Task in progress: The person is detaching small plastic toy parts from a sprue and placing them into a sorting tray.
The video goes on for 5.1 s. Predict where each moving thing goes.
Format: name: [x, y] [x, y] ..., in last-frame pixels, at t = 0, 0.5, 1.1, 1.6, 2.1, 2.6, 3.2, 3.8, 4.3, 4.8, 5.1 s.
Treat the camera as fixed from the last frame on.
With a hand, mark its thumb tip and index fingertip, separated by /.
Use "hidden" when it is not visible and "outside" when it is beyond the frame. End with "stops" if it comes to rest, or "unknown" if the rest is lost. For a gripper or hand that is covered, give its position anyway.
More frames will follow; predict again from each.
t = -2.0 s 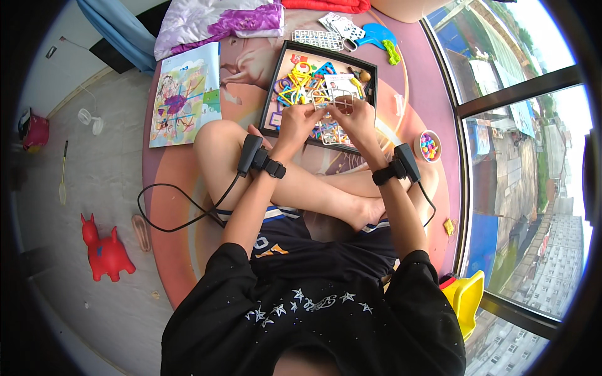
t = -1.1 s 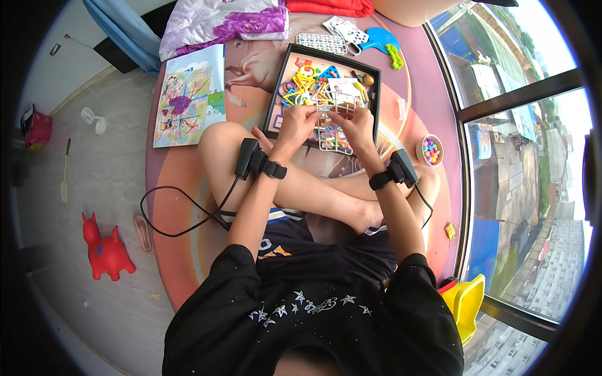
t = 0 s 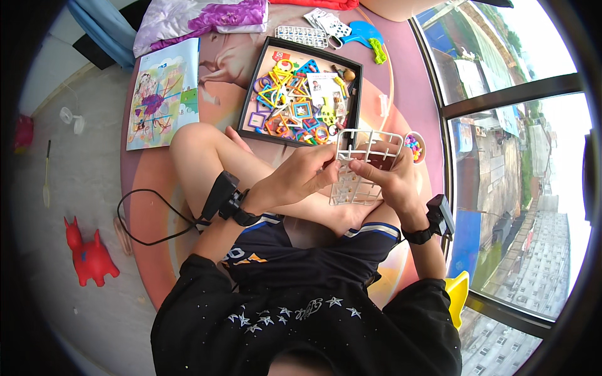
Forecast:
white plastic grid sprue: [363, 164] [377, 197] [354, 178] [337, 149] [339, 117] [298, 93] [323, 91] [329, 92] [334, 104] [306, 123] [307, 126]
small white toy figure: hidden hidden [343, 177] [331, 143] [299, 173] hidden hidden hidden hidden hidden hidden
left hand: [340, 163]/[330, 165] [348, 220]/[365, 202] [346, 179]/[340, 165] [329, 139]/[329, 131] [322, 123]/[322, 116] [292, 106]/[291, 102] [303, 112]/[300, 102] [314, 118]/[316, 102] [315, 117]/[318, 108] [304, 110]/[304, 109] [294, 104]/[304, 109]
right hand: [351, 162]/[351, 151] [366, 213]/[363, 189] [351, 170]/[343, 159] [343, 142]/[340, 129] [346, 105]/[342, 99] [285, 167]/[278, 157] [345, 114]/[351, 108] [321, 102]/[326, 115] [320, 119]/[328, 124] [321, 116]/[327, 122] [320, 120]/[324, 120]

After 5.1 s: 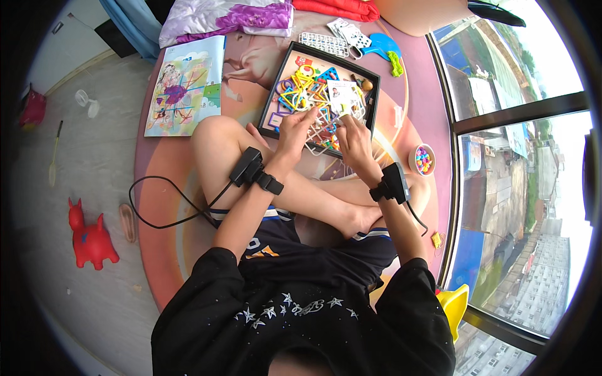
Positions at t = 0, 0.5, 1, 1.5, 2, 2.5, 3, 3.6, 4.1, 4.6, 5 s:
white plastic grid sprue: [325, 128] [339, 105] [343, 104] [341, 119] [333, 148] [320, 135] [313, 119] [322, 118] [343, 103] [334, 107] [328, 103]
small white toy figure: hidden [351, 112] [340, 116] hidden hidden hidden [362, 126] hidden hidden hidden hidden
left hand: [314, 106]/[322, 111] [331, 117]/[331, 112] [329, 114]/[329, 113] [329, 118]/[328, 118] [340, 126]/[342, 129] [313, 108]/[322, 114] [303, 94]/[313, 96] [300, 94]/[317, 94] [328, 123]/[326, 124] [328, 126]/[326, 118] [320, 122]/[317, 118]
right hand: [337, 123]/[341, 123] [355, 109]/[346, 123] [341, 115]/[341, 126] [352, 134]/[357, 135] [346, 145]/[349, 140] [326, 123]/[322, 140] [361, 126]/[356, 120] [345, 124]/[333, 127] [342, 123]/[342, 122] [337, 130]/[336, 125] [327, 125]/[330, 121]

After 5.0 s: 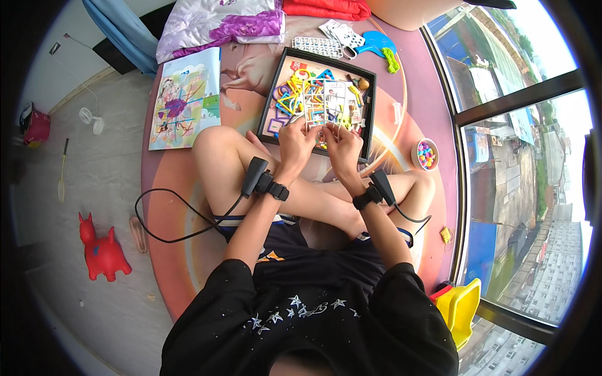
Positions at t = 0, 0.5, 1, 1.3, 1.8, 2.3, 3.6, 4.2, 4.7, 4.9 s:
white plastic grid sprue: [325, 105] [344, 158] [314, 174] [311, 177] [307, 174] [310, 167] [322, 163] [351, 187] [350, 198] [350, 216]
small white toy figure: hidden hidden hidden hidden hidden hidden hidden [352, 163] [363, 185] [368, 196]
left hand: [319, 126]/[316, 121] [332, 151]/[339, 138] [308, 155]/[306, 153] [304, 160]/[301, 154] [299, 156]/[296, 152] [306, 147]/[300, 143] [313, 152]/[307, 153] [337, 171]/[337, 168] [352, 200]/[356, 187] [354, 226]/[365, 197]
right hand: [326, 127]/[329, 123] [344, 157]/[348, 140] [318, 163]/[322, 162] [314, 168]/[318, 166] [313, 165]/[320, 167] [314, 157]/[321, 161] [327, 156]/[333, 155] [361, 160]/[359, 157] [367, 195]/[374, 184] [367, 204]/[374, 189]

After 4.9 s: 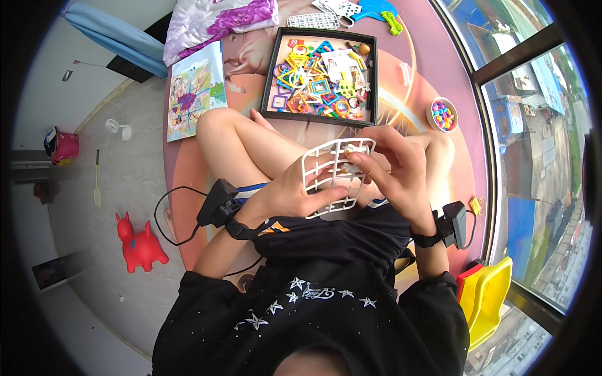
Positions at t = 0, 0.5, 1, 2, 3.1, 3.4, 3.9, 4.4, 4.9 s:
white plastic grid sprue: [335, 175] [343, 171] [360, 191] [308, 196] [299, 241] [310, 220] [308, 121] [322, 114] [318, 122]
small white toy figure: [351, 150] [365, 176] [388, 220] [335, 170] [335, 209] [322, 172] hidden hidden hidden
left hand: [342, 186]/[356, 155] [332, 183]/[325, 155] [347, 224]/[333, 198] [314, 145]/[303, 159] [325, 140]/[306, 193] [321, 138]/[314, 182] [328, 135]/[285, 91] [319, 124]/[310, 85] [317, 130]/[298, 95]
right hand: [350, 159]/[357, 142] [363, 181]/[368, 164] [385, 209]/[409, 193] [330, 176]/[335, 160] [333, 220]/[326, 210] [330, 196]/[327, 199] [347, 110]/[333, 105] [360, 96]/[344, 82] [353, 102]/[339, 101]

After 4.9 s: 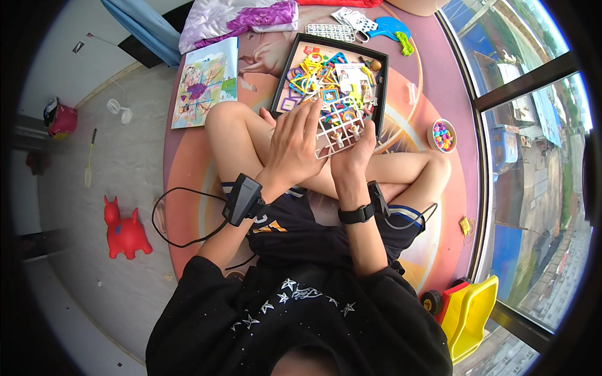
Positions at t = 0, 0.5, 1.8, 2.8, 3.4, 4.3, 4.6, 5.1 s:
white plastic grid sprue: [329, 127] [394, 116] [396, 112] [395, 107] [397, 108] [394, 106] [402, 102] [414, 101]
left hand: [327, 135]/[316, 98] [388, 129]/[380, 98] [390, 137]/[387, 123] [392, 133]/[397, 123] [394, 124]/[394, 120] [399, 122]/[394, 118] [403, 115]/[402, 110] [405, 96]/[413, 90]
right hand: [364, 113]/[351, 111] [428, 101]/[431, 109] [399, 137]/[403, 129] [399, 137]/[399, 131] [406, 129]/[399, 124] [403, 125]/[401, 118] [409, 123]/[408, 116] [415, 106]/[414, 100]

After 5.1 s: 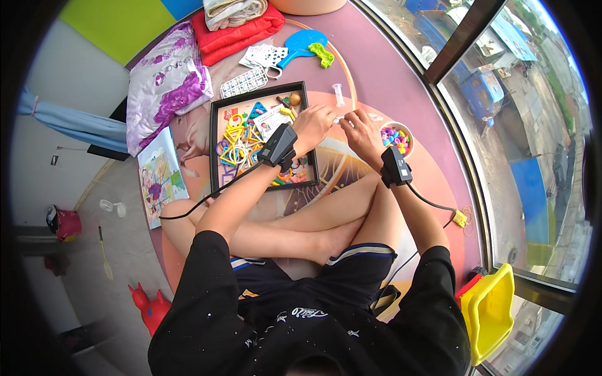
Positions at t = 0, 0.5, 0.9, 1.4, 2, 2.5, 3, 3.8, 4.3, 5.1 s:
white plastic grid sprue: [342, 119] [346, 126] [349, 121] [348, 122] [349, 125] [352, 121] [356, 119] [357, 127] stops
left hand: [330, 119]/[335, 108] [324, 132]/[325, 128] [322, 122]/[322, 119] [319, 126]/[320, 124] [322, 126]/[323, 123] [325, 124]/[328, 121] [323, 119]/[327, 118] [331, 122]/[328, 118] [327, 120]/[325, 116] [327, 116]/[326, 110]
right hand: [346, 123]/[342, 118] [341, 139]/[338, 133] [341, 131]/[340, 126] [336, 133]/[332, 131] [339, 133]/[337, 127] [341, 130]/[337, 129] [336, 123]/[340, 121] [339, 124]/[338, 121] [336, 125]/[341, 124] [337, 124]/[343, 124]

